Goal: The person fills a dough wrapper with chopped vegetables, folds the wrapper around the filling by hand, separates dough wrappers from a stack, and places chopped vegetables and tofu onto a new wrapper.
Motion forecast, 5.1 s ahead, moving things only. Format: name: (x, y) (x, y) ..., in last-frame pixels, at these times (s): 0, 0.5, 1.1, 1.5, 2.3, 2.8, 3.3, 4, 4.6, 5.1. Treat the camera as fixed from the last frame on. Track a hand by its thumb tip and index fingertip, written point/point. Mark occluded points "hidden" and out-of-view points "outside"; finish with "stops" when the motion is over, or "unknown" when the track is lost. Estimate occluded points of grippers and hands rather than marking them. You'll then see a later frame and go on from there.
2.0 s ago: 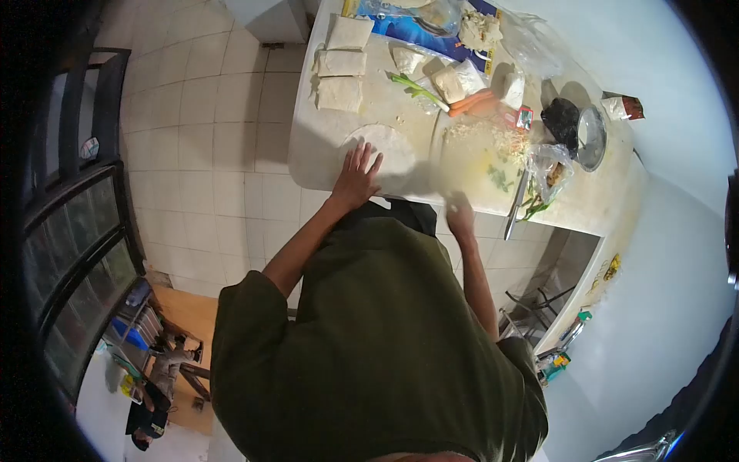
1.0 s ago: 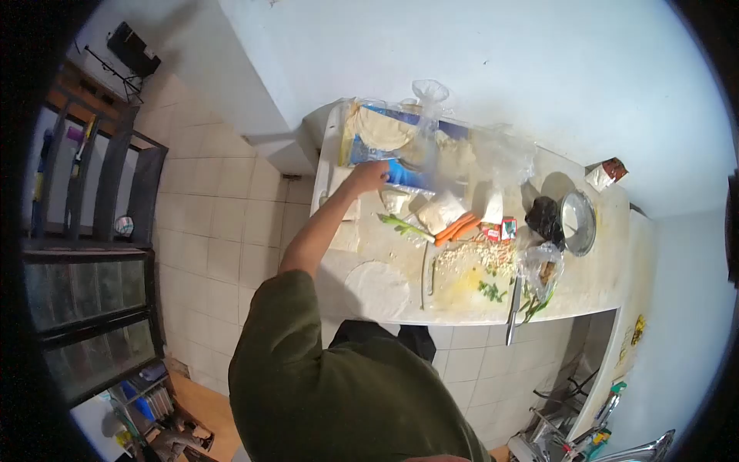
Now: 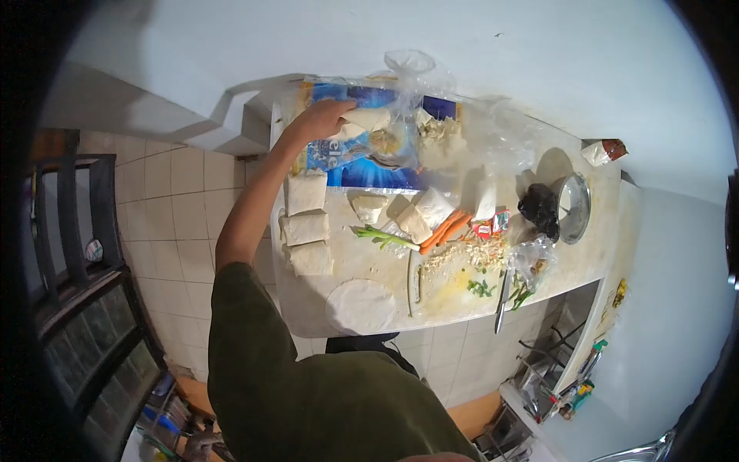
stack of round dough wrappers: (358, 122) (286, 253) (371, 383) (490, 386) (499, 393) (494, 383) (495, 360) (470, 374) (415, 350) (394, 322)
thin round dough wrapper: hidden hidden hidden hidden hidden hidden hidden (471, 419) (387, 396) (374, 355)
left hand: (345, 122)/(352, 111) (262, 264)/(270, 230) (373, 411)/(351, 389) (495, 403)/(493, 400) (503, 417)/(498, 417) (463, 412)/(464, 390) (501, 378)/(493, 363) (485, 416)/(475, 413) (398, 401)/(401, 378) (387, 355)/(389, 340)
right hand: (425, 383)/(433, 383) (468, 336)/(481, 327) (398, 346)/(343, 372) (529, 364)/(497, 381) (541, 381)/(512, 397) (540, 380)/(513, 389) (542, 379)/(525, 376) (513, 388)/(493, 385) (463, 383)/(443, 374) (426, 355)/(401, 334)

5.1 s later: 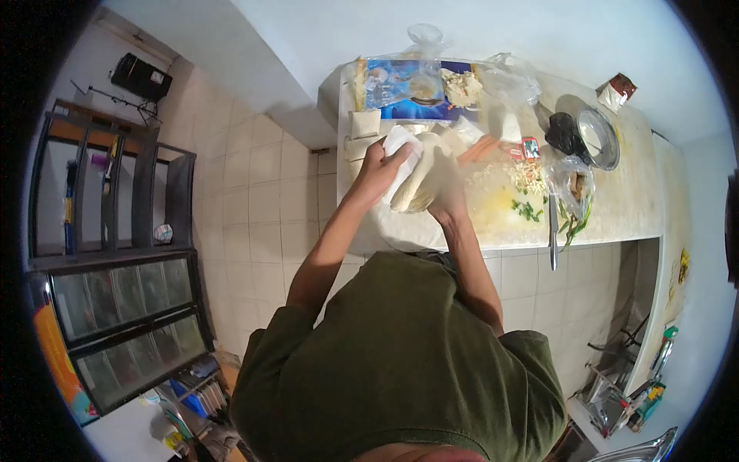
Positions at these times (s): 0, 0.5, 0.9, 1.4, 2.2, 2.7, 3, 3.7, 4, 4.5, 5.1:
stack of round dough wrappers: (427, 173) (452, 184) (459, 192) (498, 237) (430, 129) (385, 83) (385, 83) hidden hidden hidden hidden
thin round dough wrapper: (401, 156) (450, 159) (420, 141) (390, 78) (346, 232) (370, 183) (444, 223) (436, 189) (428, 213) (425, 203) (422, 195)
left hand: (410, 147)/(412, 143) (462, 167)/(459, 153) (405, 111)/(412, 105) (381, 62)/(386, 58) (330, 227)/(328, 217) (344, 205)/(345, 187) (429, 222)/(430, 206) (412, 202)/(399, 188) (405, 213)/(397, 208) (404, 202)/(393, 197) (394, 198)/(387, 186)
right hand: (444, 151)/(425, 148) (459, 157)/(435, 137) (462, 175)/(445, 161) (512, 215)/(493, 195) (429, 99)/(415, 105) (395, 146)/(377, 170) (476, 203)/(454, 206) (456, 178)/(454, 173) (447, 202)/(450, 199) (446, 192)/(450, 188) (449, 183)/(452, 178)

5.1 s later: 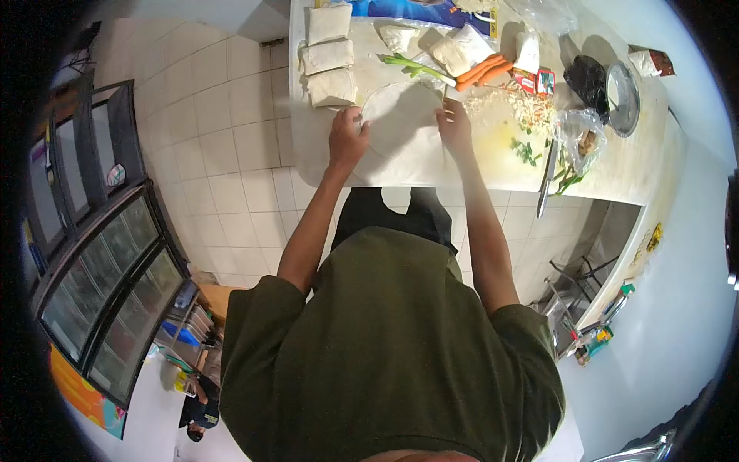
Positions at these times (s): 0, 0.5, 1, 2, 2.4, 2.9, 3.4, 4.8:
pinch of chopped tofu: (483, 99) (483, 99) (476, 102) (496, 127) (386, 142) (391, 139) stops
left hand: (367, 125)/(358, 110) (419, 147)/(417, 118) (410, 132)/(407, 108) (394, 131)/(387, 108) (364, 153)/(356, 135) (389, 158)/(387, 137) (391, 155)/(383, 136) (490, 134)/(486, 112)
right hand: (441, 111)/(446, 103) (488, 175)/(497, 169) (458, 103)/(486, 83) (491, 122)/(488, 116) (391, 149)/(385, 137) (462, 143)/(491, 118) (472, 120)/(466, 104) (497, 110)/(496, 95)

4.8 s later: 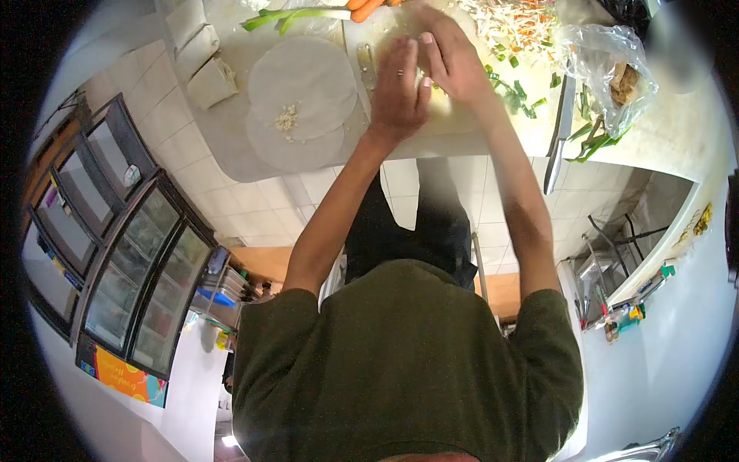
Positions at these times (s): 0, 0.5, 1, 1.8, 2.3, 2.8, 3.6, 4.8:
handful of chopped green onion: (513, 92) (513, 92) (513, 92) (513, 92) (513, 92) (490, 75) (480, 80) (320, 113)
left hand: (426, 77)/(411, 43) (410, 46)/(412, 18) (394, 84)/(412, 57) (407, 96)/(376, 52) (377, 123)/(360, 87) (383, 116)/(377, 88) (459, 96)/(474, 78) (281, 143)/(269, 128)
right hand: (426, 36)/(421, 11) (408, 80)/(403, 56) (433, 89)/(458, 61) (420, 100)/(457, 53) (450, 94)/(430, 65) (486, 109)/(501, 78) (477, 88)/(503, 65) (315, 117)/(308, 104)

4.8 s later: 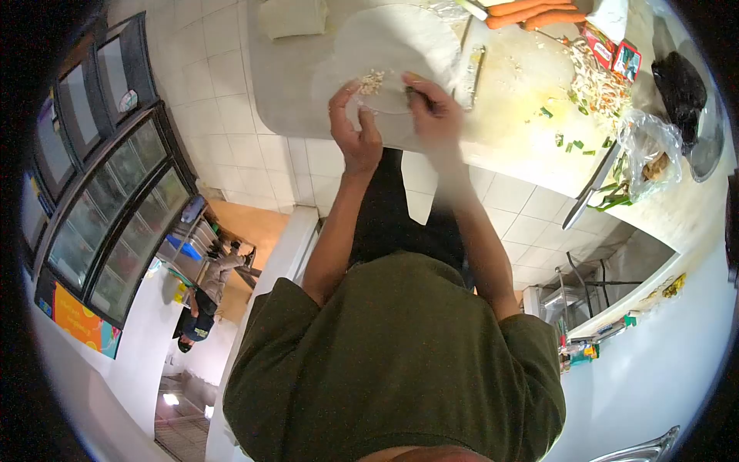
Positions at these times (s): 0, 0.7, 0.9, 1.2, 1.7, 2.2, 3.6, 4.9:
handful of chopped green onion: (416, 92) (384, 95) stops
left hand: (363, 107)/(356, 86) (367, 114)/(370, 90) (371, 112)/(375, 88) (384, 113)/(384, 87) (584, 124)/(591, 104) (553, 131)/(566, 131) (540, 129)/(567, 113) (462, 105)/(458, 72)
right hand: (410, 94)/(408, 78) (411, 113)/(396, 87) (488, 124)/(508, 98) (558, 127)/(606, 146) (607, 150)/(620, 141) (580, 152)/(592, 147) (553, 126)/(594, 153) (553, 112)/(558, 92)

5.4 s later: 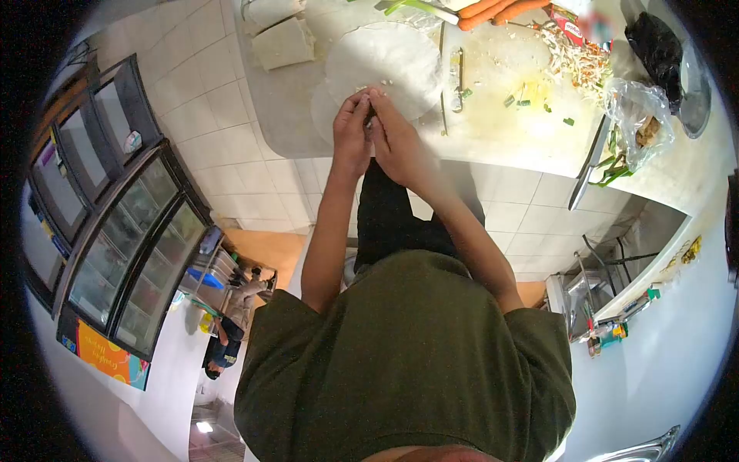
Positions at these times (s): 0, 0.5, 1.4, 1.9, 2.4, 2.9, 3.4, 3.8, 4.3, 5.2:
left hand: (366, 97)/(375, 88) (352, 124)/(343, 90) (361, 121)/(357, 100) (351, 144)/(335, 132) (376, 139)/(376, 112) (323, 133)/(319, 112) (330, 129)/(329, 107) (330, 126)/(329, 108) (343, 136)/(346, 112) (427, 133)/(437, 115)
right hand: (379, 118)/(373, 93) (385, 110)/(374, 91) (399, 121)/(383, 106) (404, 125)/(407, 112) (465, 115)/(475, 91) (451, 104)/(456, 100) (466, 95)/(473, 90) (397, 88)/(403, 85) (468, 110)/(465, 106) (522, 97)/(546, 98)

